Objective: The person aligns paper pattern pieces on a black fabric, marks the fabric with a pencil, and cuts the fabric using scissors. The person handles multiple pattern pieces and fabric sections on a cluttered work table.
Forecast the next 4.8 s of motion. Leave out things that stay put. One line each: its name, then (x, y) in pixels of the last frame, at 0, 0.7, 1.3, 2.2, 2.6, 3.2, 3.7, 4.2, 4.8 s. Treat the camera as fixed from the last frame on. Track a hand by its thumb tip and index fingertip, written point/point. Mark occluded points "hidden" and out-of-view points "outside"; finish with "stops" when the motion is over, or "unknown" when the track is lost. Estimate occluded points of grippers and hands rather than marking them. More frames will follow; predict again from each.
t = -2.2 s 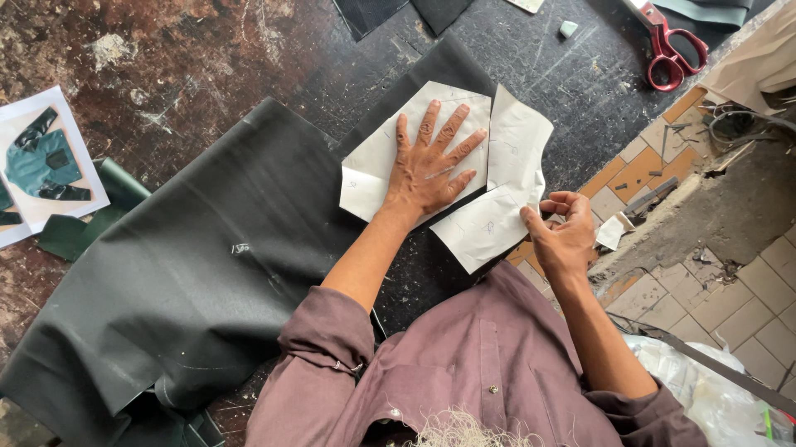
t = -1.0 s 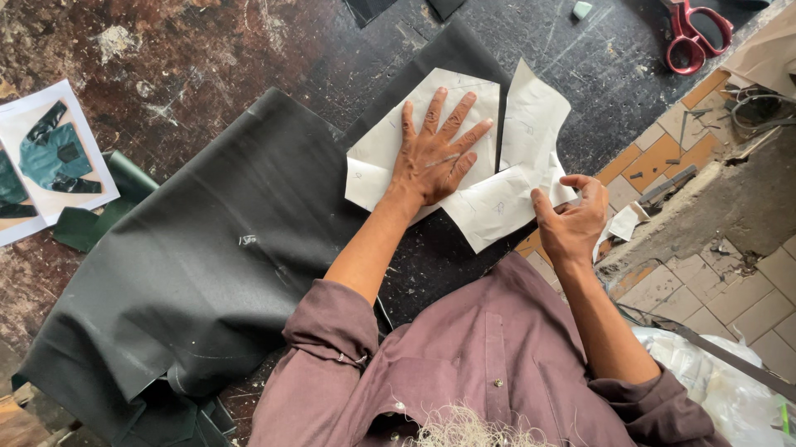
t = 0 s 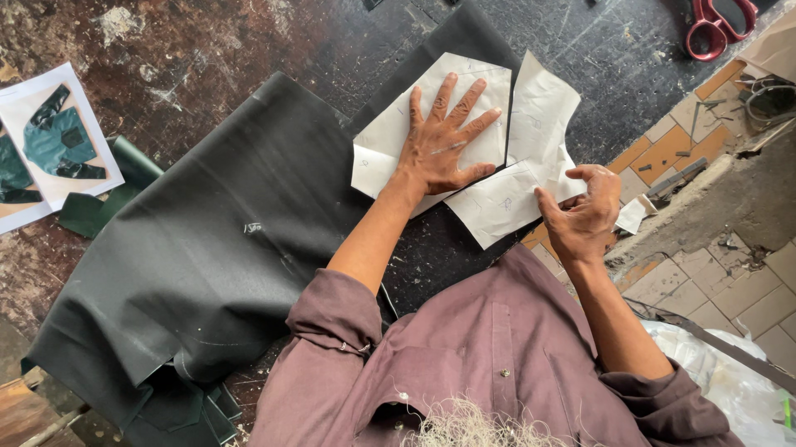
curved L-shaped paper pattern piece: (534, 163) (531, 165) (525, 177) (529, 156) stops
red-handled scissors: (709, 12) (709, 12) (709, 12) outside (532, 69) (529, 75) (526, 69) stops
left hand: (497, 172)/(499, 113) (493, 186)/(507, 120) (489, 184)/(511, 121) (495, 184)/(512, 123) (497, 183)/(516, 120) (496, 184)/(515, 124) (503, 176)/(512, 121) (585, 295)/(567, 289) (545, 428)/(541, 421)
right hand: (538, 189)/(570, 173) (534, 187)/(569, 169) (520, 153)/(521, 112) outside (541, 89)/(525, 60) (574, 97)/(579, 58) (672, 163)/(663, 144) (569, 129)/(553, 123) (565, 227)/(553, 217)

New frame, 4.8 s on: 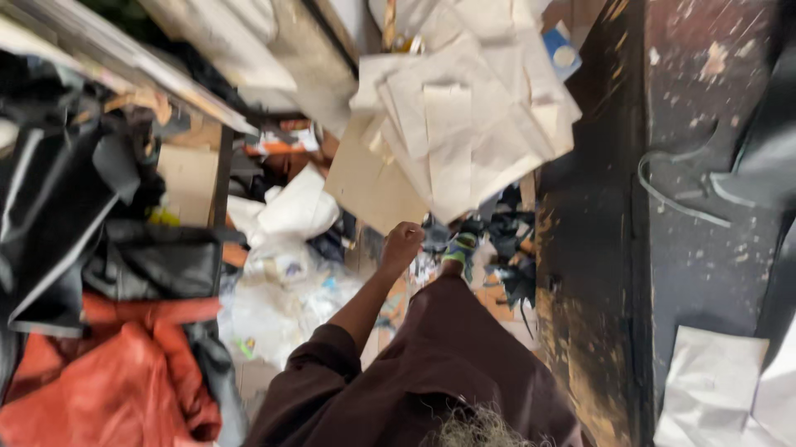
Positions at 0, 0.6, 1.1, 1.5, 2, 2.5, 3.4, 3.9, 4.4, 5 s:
hexagonal paper pattern piece: (784, 385) (784, 385) (784, 385) (784, 385) (784, 385) outside outside stops
long narrow paper pattern strip: (450, 155) (441, 194) (603, 277) (709, 269) (742, 206) (735, 207) (753, 210) stops
left hand: (427, 227)/(421, 225) (439, 163)/(423, 161) (569, 248)/(597, 264) (744, 239)/(760, 222) outside (762, 268)/outside (766, 284)/outside (761, 282)/outside (764, 283)/outside (762, 279)/outside
right hand: (551, 376)/(558, 373) (542, 298)/(545, 300) (657, 285)/(669, 280) outside outside outside (790, 317)/outside outside outside outside

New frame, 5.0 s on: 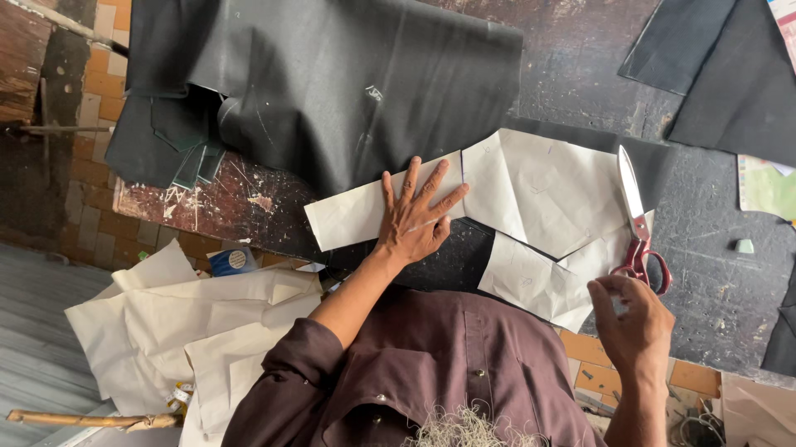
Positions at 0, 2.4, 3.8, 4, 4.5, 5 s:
wide rectangular paper pattern piece: (234, 372) (254, 365) (357, 316) (359, 319) (412, 266) (410, 285)
left hand: (444, 216)/(467, 186) (263, 400)/(247, 436) (416, 349)/(415, 337) (435, 362)/(435, 334) (342, 287)/(342, 272) (340, 277)/(333, 270)
right hand: (595, 284)/(602, 280) (473, 267)/(467, 260) (422, 367)/(402, 309) (440, 362)/(430, 317) (466, 289)/(464, 284) (461, 293)/(481, 284)

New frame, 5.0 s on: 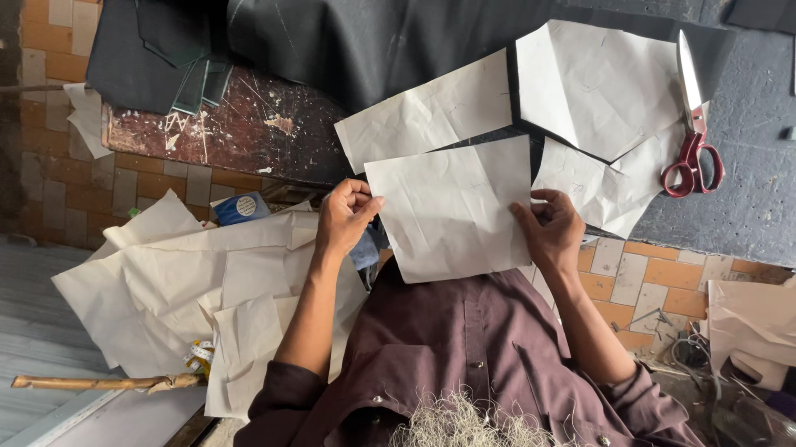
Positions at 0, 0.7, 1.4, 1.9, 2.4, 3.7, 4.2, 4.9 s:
curved L-shaped paper pattern piece: (618, 183) (618, 183) (618, 183) (618, 183) (618, 183) (618, 183) (618, 183) (608, 195)
hexagonal paper pattern piece: (598, 87) (598, 87) (598, 87) (598, 87) (598, 87) (610, 91) (620, 90) (633, 78)
red-handled scissors: (696, 128) (696, 128) (696, 128) (696, 121) (788, 147) outside stops
left hand: (382, 200)/(371, 196) (481, 179)/(471, 127) (485, 169)/(489, 118) (484, 163)/(489, 107) (484, 163)/(488, 108) (486, 164)/(499, 106) (516, 146)/(518, 100) (520, 142)/(520, 100)
right hand: (515, 206)/(533, 197) (506, 202)/(528, 200) (642, 171)/(653, 168) (680, 129)/(699, 111) (760, 137)/(771, 115) (524, 113)/(518, 76) (521, 112)/(517, 76) (660, 182)/(734, 145)

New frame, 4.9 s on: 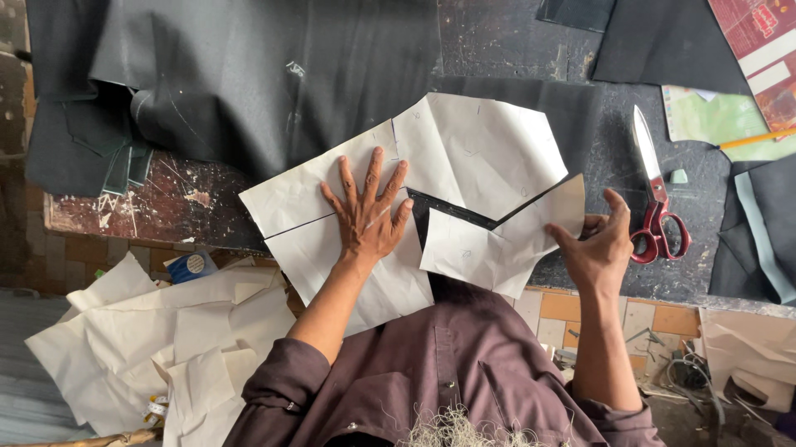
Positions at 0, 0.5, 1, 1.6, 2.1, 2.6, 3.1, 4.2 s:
curved L-shaped paper pattern piece: (510, 243) (545, 198) (553, 104) (545, 101) (552, 12) (568, 65) (558, 65) (561, 82)
right hand: (547, 232)/(610, 195) (602, 175)/(604, 163) (617, 91)/(622, 93) (494, 125)/(521, 69) (595, 5)/(594, 7) (564, 102)/(582, 96) (490, 123)/(499, 67) (586, 136)/(637, 113)

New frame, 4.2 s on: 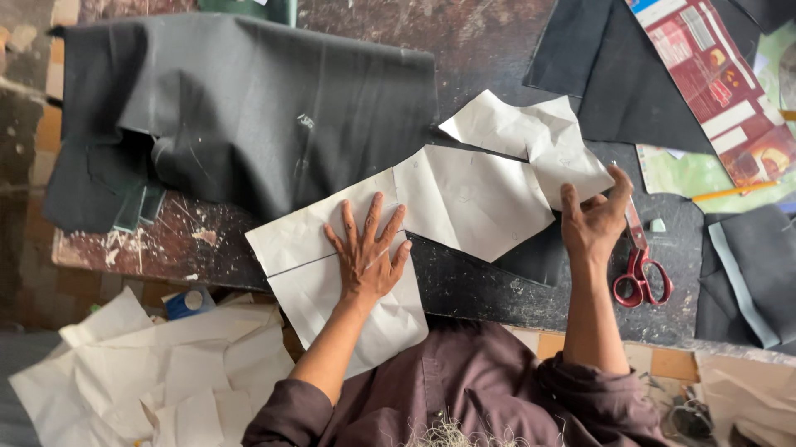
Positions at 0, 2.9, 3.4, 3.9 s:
right hand: (568, 188)/(613, 169) (457, 411)/(450, 417) outside outside

